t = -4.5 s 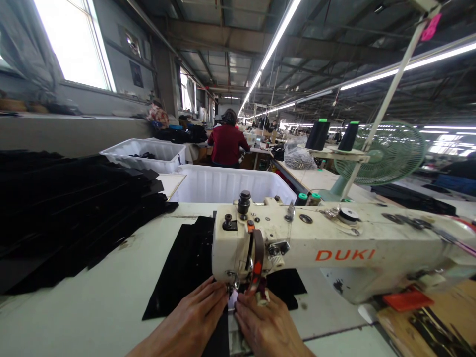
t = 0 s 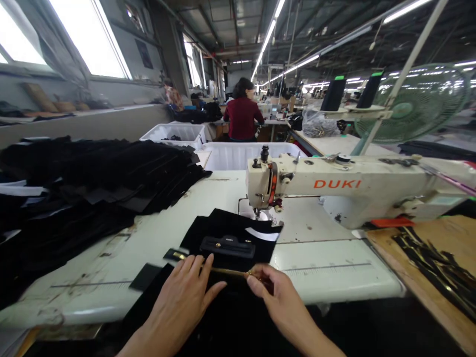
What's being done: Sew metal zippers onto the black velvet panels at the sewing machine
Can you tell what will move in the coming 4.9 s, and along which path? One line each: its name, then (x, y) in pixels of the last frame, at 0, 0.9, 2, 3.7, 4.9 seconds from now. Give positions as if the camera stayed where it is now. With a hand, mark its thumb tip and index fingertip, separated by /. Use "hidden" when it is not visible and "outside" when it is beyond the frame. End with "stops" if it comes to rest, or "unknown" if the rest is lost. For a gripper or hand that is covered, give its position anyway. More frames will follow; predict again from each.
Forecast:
black velvet panel with sewn-in gold zipper: (216, 280) (219, 279) (240, 286) (209, 269) (209, 309)
left hand: (224, 283)/(214, 258) (237, 279)/(244, 248) (233, 263)/(238, 267) (204, 295)/(201, 253) (216, 292)/(228, 288)
right hand: (248, 282)/(248, 290) (242, 268)/(240, 258) (251, 263)/(248, 263) (229, 265)/(230, 272) (243, 298)/(235, 289)

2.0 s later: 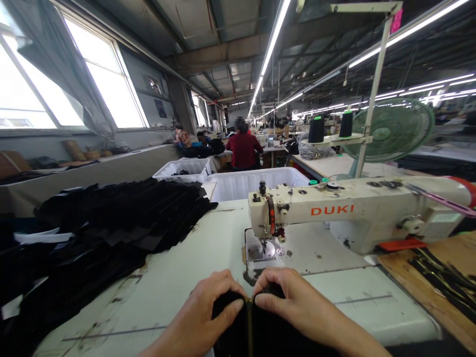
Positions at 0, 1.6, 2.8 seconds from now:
black velvet panel with sewn-in gold zipper: (249, 325) (220, 306) (220, 353)
left hand: (241, 300)/(247, 305) (216, 334)/(212, 290) (226, 334)/(238, 328)
right hand: (258, 299)/(256, 299) (237, 301)/(238, 308) (253, 339)/(245, 328)

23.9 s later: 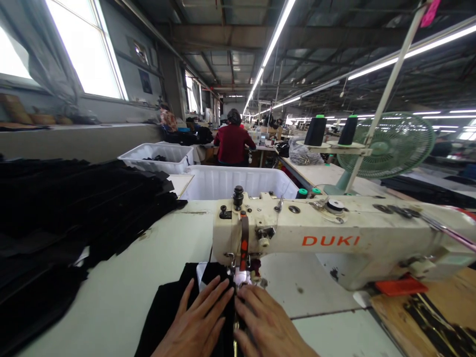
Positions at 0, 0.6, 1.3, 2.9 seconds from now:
black velvet panel with leather tab: (190, 309) (191, 305) (188, 294) hidden
gold metal zipper on black tape: (237, 329) (237, 326) (237, 312) outside
right hand: (233, 332)/(235, 301) (232, 334)/(233, 301) (237, 302)/(233, 276) outside

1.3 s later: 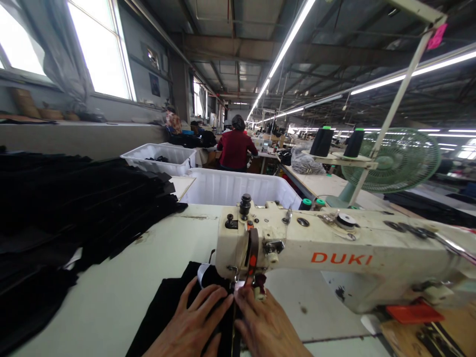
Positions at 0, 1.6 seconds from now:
gold metal zipper on black tape: (235, 332) outside
right hand: (235, 320)/(232, 290) outside

